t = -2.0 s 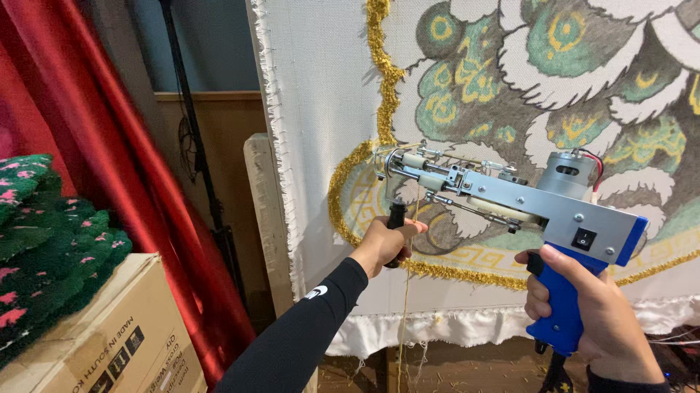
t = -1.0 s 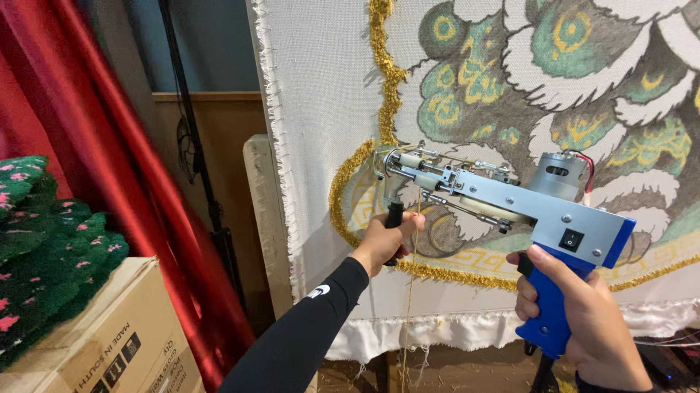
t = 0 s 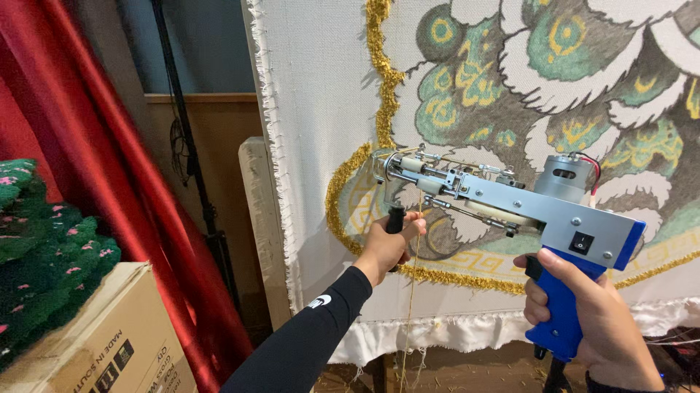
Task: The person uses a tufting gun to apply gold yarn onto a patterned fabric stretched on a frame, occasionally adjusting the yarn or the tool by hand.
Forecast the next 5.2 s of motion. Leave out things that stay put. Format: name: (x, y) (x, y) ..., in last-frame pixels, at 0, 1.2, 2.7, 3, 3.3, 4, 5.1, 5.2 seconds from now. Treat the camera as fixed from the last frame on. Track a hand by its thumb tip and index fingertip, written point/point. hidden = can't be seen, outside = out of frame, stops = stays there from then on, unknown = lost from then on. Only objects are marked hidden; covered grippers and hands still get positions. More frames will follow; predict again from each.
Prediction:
blue and silver tufting gun: (534, 211) (535, 209) (490, 189) (491, 180) (496, 176) (565, 199) (540, 200) (538, 198)
gold yarn strand: (417, 257) (417, 256) (398, 243) (399, 237) (403, 239) (414, 245) (404, 254) (404, 255)
left hand: (423, 223)/(421, 219) (420, 222)/(421, 221) (398, 202)/(399, 210) (398, 196)/(400, 203) (400, 191)/(401, 206) (430, 211)/(437, 219) (415, 223)/(424, 227) (415, 227)/(423, 230)
right hand: (546, 255)/(521, 263) (548, 253)/(523, 261) (478, 228)/(474, 243) (483, 221)/(479, 237) (484, 218)/(480, 235) (585, 257)/(556, 263) (559, 252)/(530, 266) (557, 251)/(528, 265)

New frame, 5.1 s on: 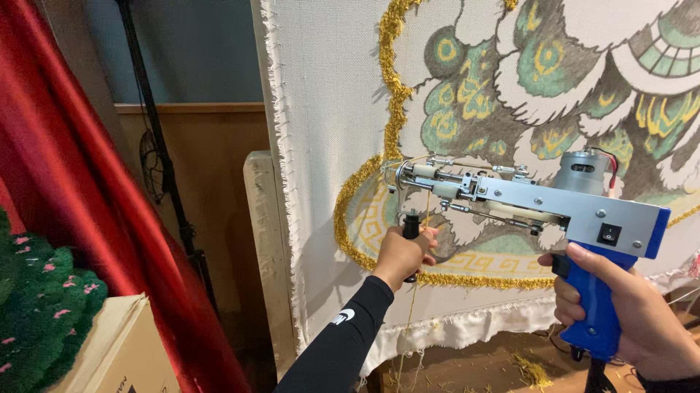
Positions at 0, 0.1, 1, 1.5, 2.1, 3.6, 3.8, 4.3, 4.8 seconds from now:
blue and silver tufting gun: (551, 203) (549, 202) (513, 195) (516, 185) (541, 193) (548, 197) (538, 197) (546, 204) (560, 208)
left hand: (430, 231)/(436, 234) (429, 234)/(434, 237) (413, 214)/(420, 216) (411, 204)/(412, 210) (430, 209)/(436, 210) (434, 217)/(441, 225) (430, 215)/(437, 223) (435, 218)/(437, 226) (439, 219)/(440, 225)
right hand: (576, 250)/(545, 263) (575, 249)/(544, 262) (524, 237)/(511, 250) (520, 225)/(511, 238) (559, 242)/(534, 249) (567, 244)/(543, 258) (554, 244)/(534, 258) (567, 251)/(543, 264) (581, 256)/(556, 267)

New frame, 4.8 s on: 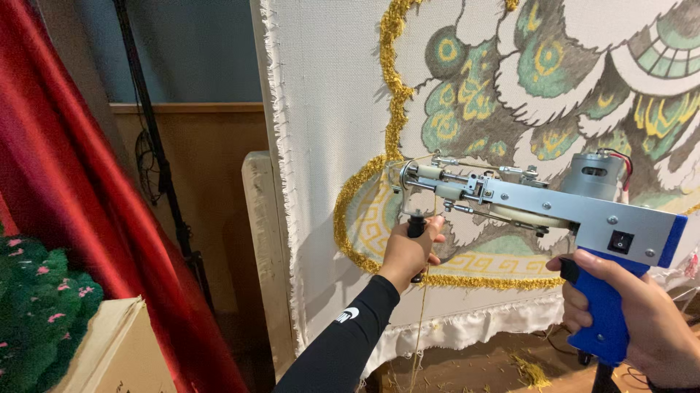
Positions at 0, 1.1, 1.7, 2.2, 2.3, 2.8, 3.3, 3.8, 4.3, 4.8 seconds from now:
blue and silver tufting gun: (561, 209) (508, 203) (511, 190) (533, 194) (545, 197) (574, 212) (573, 208) (559, 205) (523, 196) (511, 190)
gold yarn strand: (428, 264) (399, 263) (414, 250) (428, 240) (453, 260) (446, 267) (450, 266) (442, 266) (423, 261) (420, 252)
left hand: (440, 219)/(440, 225) (411, 206)/(410, 212) (411, 199)/(410, 204) (427, 205)/(424, 202) (431, 208)/(434, 207) (453, 219)/(454, 223) (452, 222)/(456, 227) (445, 228)/(446, 235) (426, 218)/(423, 225) (415, 206)/(418, 206)
right hand: (582, 256)/(556, 267) (507, 249)/(509, 253) (516, 230)/(509, 243) (547, 240)/(524, 248) (564, 244)/(536, 253) (597, 262)/(559, 270) (598, 257)/(559, 266) (580, 250)/(549, 264) (535, 240)/(522, 253) (515, 233)/(506, 248)

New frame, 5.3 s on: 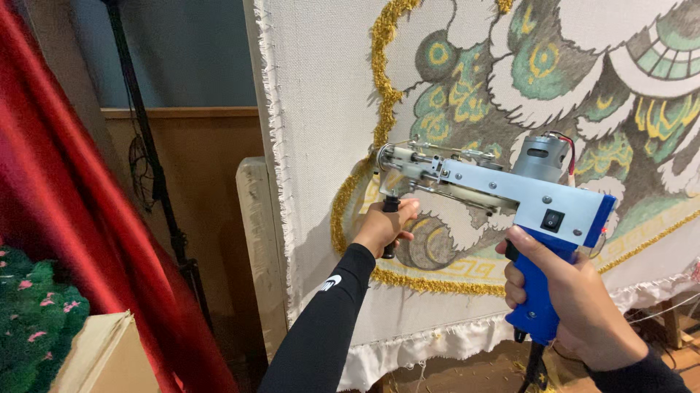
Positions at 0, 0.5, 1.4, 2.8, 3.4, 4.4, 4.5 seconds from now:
blue and silver tufting gun: (514, 191) (571, 208) (595, 212) (510, 203) (509, 194) (601, 211) (598, 212)
gold yarn strand: (420, 253) (464, 264) (473, 269) (451, 264) (421, 250) (464, 263) (472, 263)
left hand: (416, 204)/(417, 203) (453, 217)/(454, 218) (463, 219)/(470, 220) (417, 209)/(417, 210) (416, 198)/(419, 198) (471, 214)/(474, 218) (468, 214)/(471, 216)
right hand: (518, 237)/(509, 251) (593, 261)/(558, 265) (618, 264)/(579, 273) (503, 253)/(509, 258) (507, 238)/(504, 251) (623, 264)/(582, 270) (617, 264)/(580, 271)

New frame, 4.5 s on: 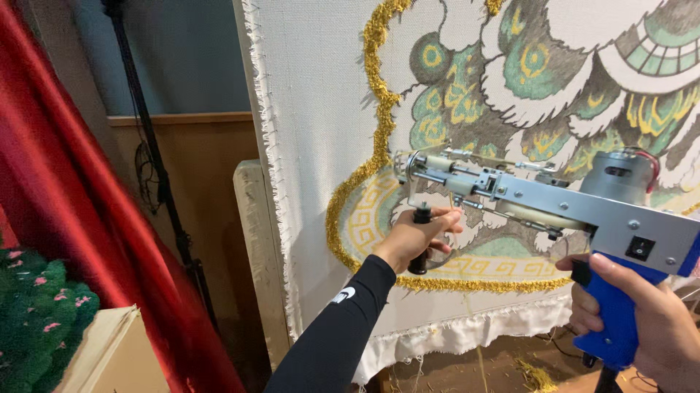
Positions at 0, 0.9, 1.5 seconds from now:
blue and silver tufting gun: (577, 210) (529, 205) (484, 213)
gold yarn strand: (458, 262) (441, 262) (419, 258)
left hand: (453, 214)/(457, 216) (430, 213)/(434, 218) (410, 201)/(412, 206)
right hand: (597, 260)/(564, 268) (542, 252)/(525, 260) (480, 254)/(494, 255)

